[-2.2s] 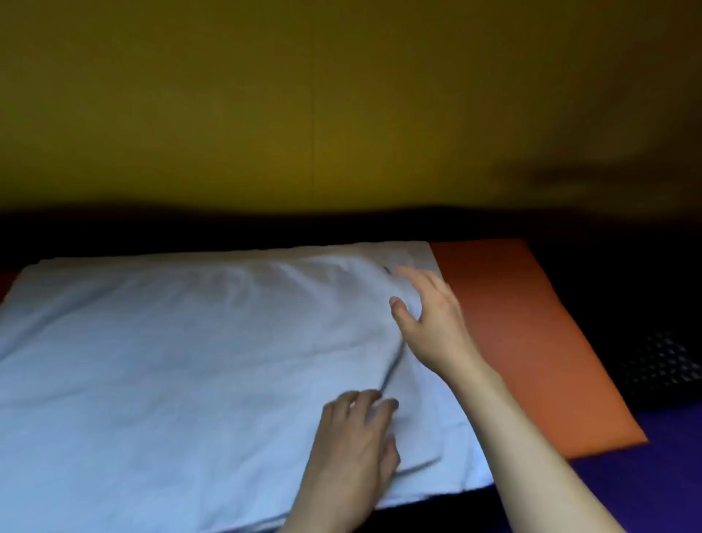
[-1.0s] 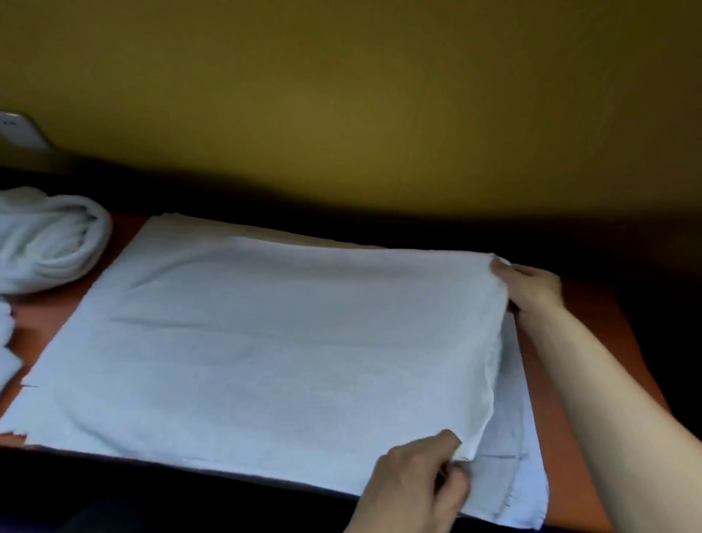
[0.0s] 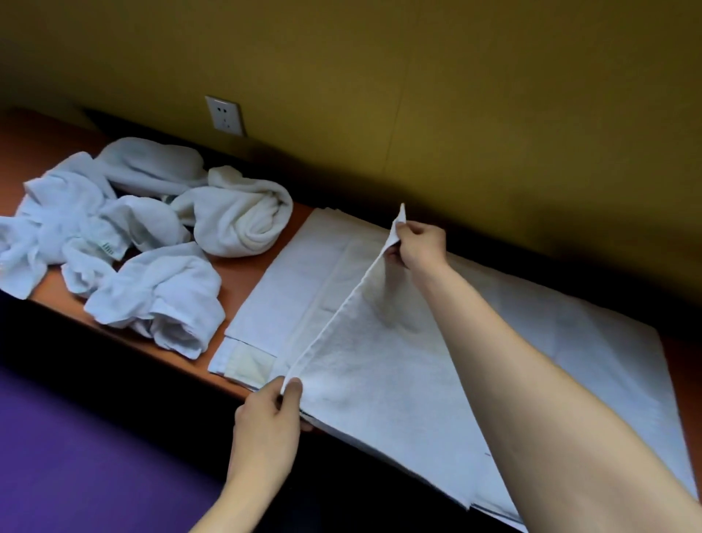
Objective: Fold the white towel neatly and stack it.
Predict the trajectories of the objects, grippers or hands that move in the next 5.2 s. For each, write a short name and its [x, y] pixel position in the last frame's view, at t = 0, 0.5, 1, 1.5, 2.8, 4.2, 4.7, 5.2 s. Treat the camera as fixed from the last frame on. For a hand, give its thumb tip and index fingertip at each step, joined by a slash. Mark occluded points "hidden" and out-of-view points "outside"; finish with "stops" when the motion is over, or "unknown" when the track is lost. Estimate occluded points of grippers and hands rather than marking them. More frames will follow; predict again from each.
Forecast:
small cream-white towel: [384, 368] [393, 349] [404, 355] [414, 455] [411, 368] [341, 343] [351, 350] [488, 404]
left hand: [293, 379]/[302, 404] [286, 380]/[273, 381] [286, 378]/[283, 382] [262, 516]/[280, 496] [346, 322]/[344, 306] [284, 360]/[286, 344] [318, 351]/[294, 326] [438, 413]/[427, 358]
right hand: [402, 228]/[393, 228] [458, 409]/[459, 403] [472, 477]/[478, 487] outside [486, 337]/[495, 337] [322, 362]/[323, 345] [371, 361]/[392, 339] [491, 409]/[507, 379]

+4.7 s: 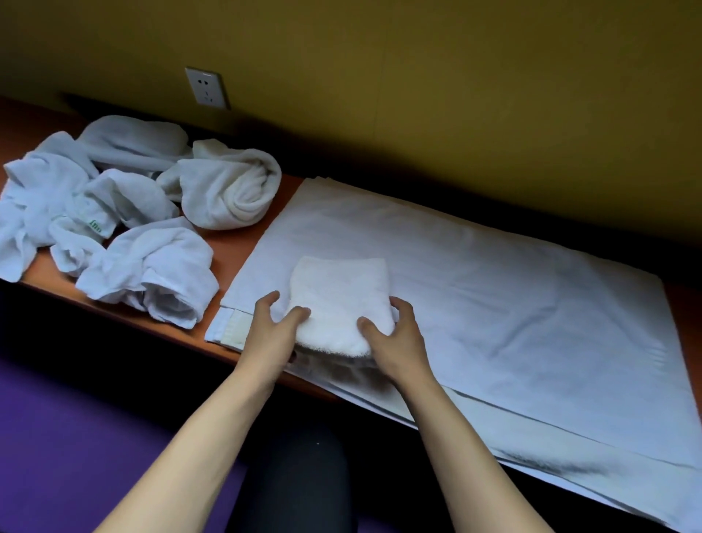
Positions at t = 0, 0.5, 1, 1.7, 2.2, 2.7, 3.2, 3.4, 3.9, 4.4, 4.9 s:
small cream-white towel: [341, 304] [439, 333] [617, 377] outside outside outside stops
smooth white towel with label: [466, 313] [466, 313] [466, 313] [466, 313] [466, 313] [514, 323] [520, 321] [520, 321] [646, 396] [473, 332] [403, 324]
left hand: [308, 308]/[284, 290] [432, 359]/[419, 309] [656, 412]/[668, 363] outside [660, 430]/[657, 391] [639, 440]/[641, 424] outside outside outside [548, 409]/[549, 427] [298, 299]/[309, 314]
right hand: [363, 318]/[385, 297] [486, 355]/[501, 325] outside outside outside [694, 366]/[689, 356] [648, 324]/[639, 345] [653, 333]/[642, 336] outside [612, 271]/[607, 262] [411, 193]/[404, 185]

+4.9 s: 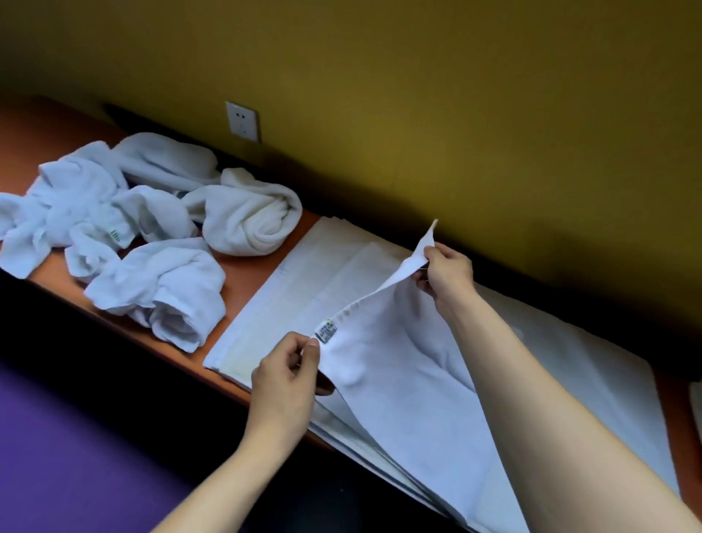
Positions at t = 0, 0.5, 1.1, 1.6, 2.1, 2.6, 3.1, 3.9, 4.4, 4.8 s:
smooth white towel with label: [406, 379] [389, 361] [387, 350] [395, 408] [395, 408] [407, 383] [401, 384] [369, 361] [359, 357] [356, 358]
left hand: [311, 342]/[320, 359] [280, 338]/[272, 349] [281, 353]/[279, 357] [265, 467]/[267, 462] [290, 476]/[292, 445] [339, 313]/[326, 335] [360, 392]/[361, 363] [315, 387]/[319, 358] [291, 350]/[293, 339] [316, 361]/[298, 341]
right hand: [429, 253]/[423, 244] [416, 344]/[412, 328] [455, 490]/[461, 512] outside outside/[563, 531] [549, 379]/[545, 384] [518, 426]/[525, 422] [410, 357]/[400, 355] [309, 376]/[315, 353] [395, 380]/[405, 377]

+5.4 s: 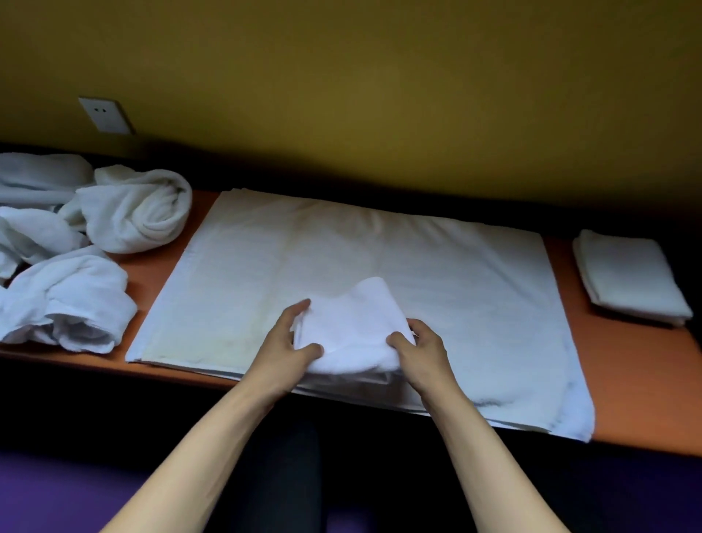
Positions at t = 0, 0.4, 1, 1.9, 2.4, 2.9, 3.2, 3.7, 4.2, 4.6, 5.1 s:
smooth white towel with label: [351, 330] [434, 348] [611, 375] [620, 363] [632, 352] stops
thick white terry towel: [362, 269] [362, 269] [362, 269] [362, 269] [398, 304] [392, 302] [383, 303] [374, 302] [338, 303] [306, 301] [281, 310]
left hand: [320, 349]/[314, 302] [423, 368]/[440, 336] [637, 398]/[652, 363] [571, 426]/[564, 370] [562, 402]/[552, 383] [540, 380]/[560, 355] [541, 376]/[543, 370] [531, 338]/[512, 359] [358, 320]/[366, 316] [200, 324]/[205, 324] [132, 343]/[145, 351]
right hand: [393, 338]/[388, 331] [508, 372]/[504, 356] outside [666, 394]/[670, 370] [607, 376]/[596, 361] [574, 318]/[580, 347] [546, 287]/[548, 306] [524, 253]/[524, 256] [451, 175]/[449, 181] [304, 158]/[301, 164] [251, 191]/[250, 192]

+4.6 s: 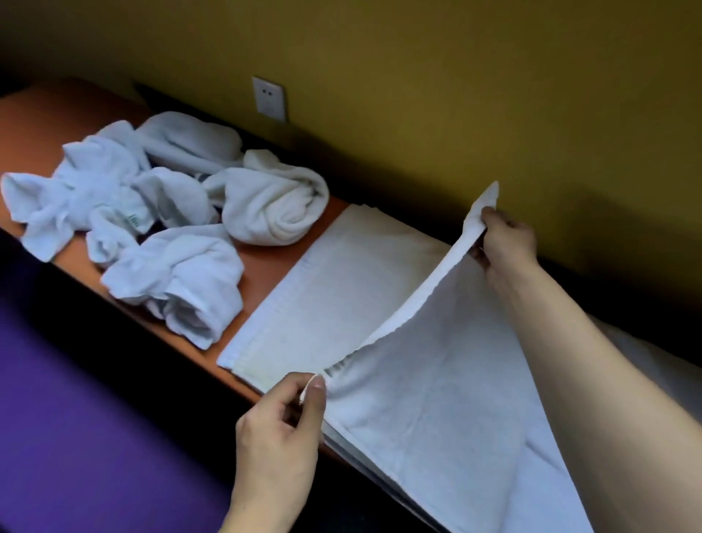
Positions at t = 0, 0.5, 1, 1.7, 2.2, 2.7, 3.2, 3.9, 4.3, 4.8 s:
thick white terry towel: [417, 368] [364, 353] [383, 352] [437, 459] outside [447, 471] [433, 385] [431, 391] [434, 391] [360, 346]
left hand: [322, 383]/[329, 386] [236, 356]/[246, 370] [260, 364]/[243, 349] [262, 425]/[249, 436] outside [289, 401]/[288, 391] [341, 274]/[329, 303] [386, 393]/[387, 354] [334, 388]/[330, 359] [319, 394]/[324, 360]
right hand: [484, 209]/[477, 215] [404, 226]/[400, 225] [491, 487]/[500, 503] outside outside [604, 495]/[606, 495] [566, 348]/[557, 357] [538, 431]/[546, 435] [528, 430]/[527, 434] [368, 338]/[374, 342]

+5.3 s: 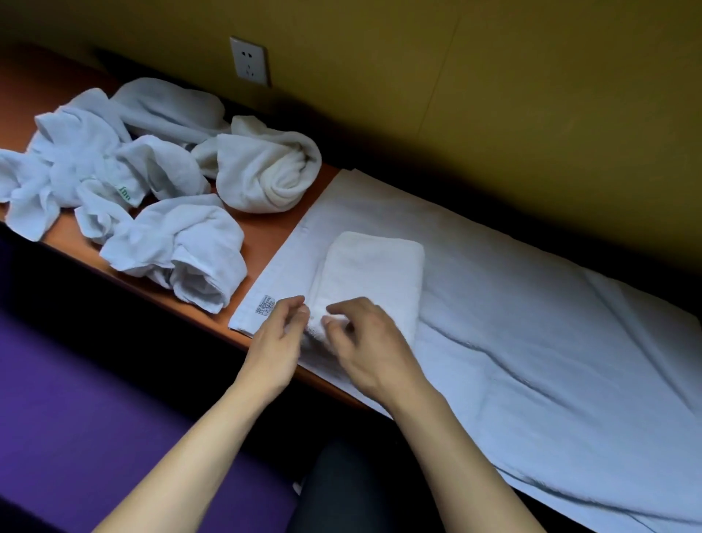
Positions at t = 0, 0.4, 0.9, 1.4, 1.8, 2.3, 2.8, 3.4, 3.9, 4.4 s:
thick white terry towel: [371, 288] [368, 298] [421, 335] [412, 345] [411, 347] [481, 365] [694, 449] outside outside outside
left hand: [307, 306]/[308, 299] [338, 306]/[306, 295] [385, 331]/[372, 305] [376, 324]/[330, 306] [382, 359]/[351, 333] [447, 364]/[427, 324] [649, 434]/[623, 376] outside outside outside
right hand: [327, 317]/[330, 310] [407, 310]/[411, 311] [445, 357]/[441, 351] [496, 335]/[507, 338] [465, 337]/[468, 340] [539, 366]/[540, 358] outside outside outside outside

